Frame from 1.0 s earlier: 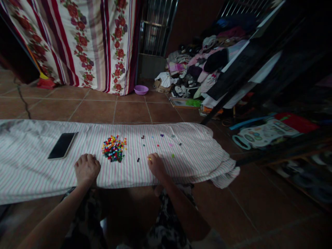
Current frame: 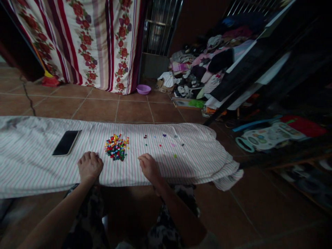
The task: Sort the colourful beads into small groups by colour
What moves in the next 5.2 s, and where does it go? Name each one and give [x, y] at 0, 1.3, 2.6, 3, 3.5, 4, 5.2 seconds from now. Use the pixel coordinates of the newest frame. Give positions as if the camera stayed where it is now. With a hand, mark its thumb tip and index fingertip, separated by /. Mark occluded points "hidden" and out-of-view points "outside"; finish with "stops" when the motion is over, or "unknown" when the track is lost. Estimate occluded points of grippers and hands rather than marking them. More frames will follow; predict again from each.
green bead: hidden [127, 150] [144, 145] stops
green bead: hidden hidden hidden hidden hidden [124, 157] [140, 145]
right hand: [142, 161]/[137, 160] [130, 154]/[127, 153] [146, 146]/[142, 145] [145, 147]/[141, 144] [137, 149]/[133, 147] [126, 159]/[123, 158] [144, 148]/[139, 146]

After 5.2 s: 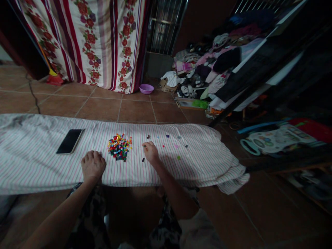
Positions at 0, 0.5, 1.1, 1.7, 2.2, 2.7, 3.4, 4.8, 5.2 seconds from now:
yellow bead: hidden hidden hidden hidden [131, 147] [133, 147] [154, 158] stops
right hand: [147, 149]/[142, 146] [151, 147]/[147, 144] [149, 147]/[145, 145] [139, 148]/[134, 145] [132, 149]/[129, 148] [137, 149]/[132, 147] [157, 160]/[153, 158] stops

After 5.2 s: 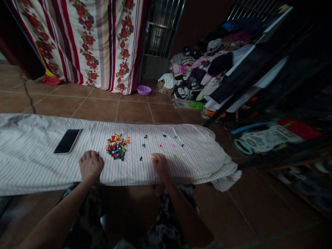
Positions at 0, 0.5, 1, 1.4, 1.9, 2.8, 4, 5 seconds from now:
green bead: hidden hidden [122, 158] [122, 157] [123, 157] hidden [145, 145] [146, 146]
right hand: [155, 158]/[152, 156] [136, 160]/[131, 158] [125, 159]/[120, 157] [124, 158]/[120, 157] [125, 158]/[122, 157] [157, 156]/[154, 154] [149, 147]/[144, 144] [127, 159]/[123, 158]

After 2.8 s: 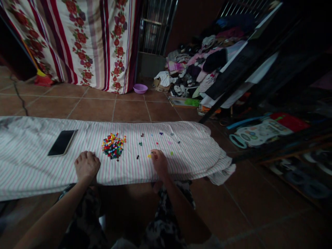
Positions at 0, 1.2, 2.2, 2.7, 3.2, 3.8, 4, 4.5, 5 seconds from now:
dark brown bead: [118, 160] [118, 160] [118, 160] [117, 160] [119, 164] [125, 164] [135, 154] [145, 140] [144, 136]
right hand: [154, 154]/[151, 152] [146, 145]/[141, 143] [124, 158]/[120, 157] [117, 163]/[115, 163] [120, 168]/[118, 166] [127, 166]/[124, 166] [137, 156]/[134, 155] [147, 142]/[144, 139] [146, 138]/[144, 136]

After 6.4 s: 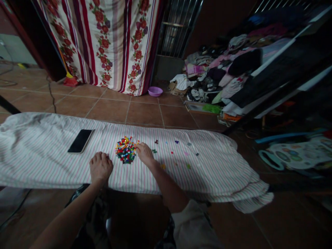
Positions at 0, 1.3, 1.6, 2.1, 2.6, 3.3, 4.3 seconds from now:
red bead: [135, 146] [168, 148] [171, 153] [165, 151] stops
left hand: [108, 159]/[106, 157] [109, 159]/[107, 158] [108, 159]/[107, 158] [108, 159]/[106, 158] [108, 159]/[106, 158] [108, 159]/[106, 158] [127, 150]/[130, 147]
right hand: [138, 148]/[134, 148] [169, 151]/[165, 148] [173, 154]/[170, 153] [166, 153]/[163, 154] [167, 153]/[164, 152] [146, 156]/[141, 154] [136, 164]/[132, 159]

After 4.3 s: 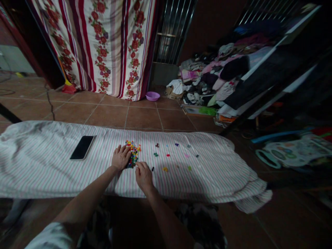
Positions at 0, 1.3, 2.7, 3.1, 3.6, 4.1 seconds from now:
left hand: [129, 155]/[132, 152] [124, 172]/[128, 161] [115, 166]/[117, 161] stops
right hand: [138, 168]/[134, 164] [139, 168]/[134, 163] [133, 166]/[130, 163] [121, 165]/[120, 164] stops

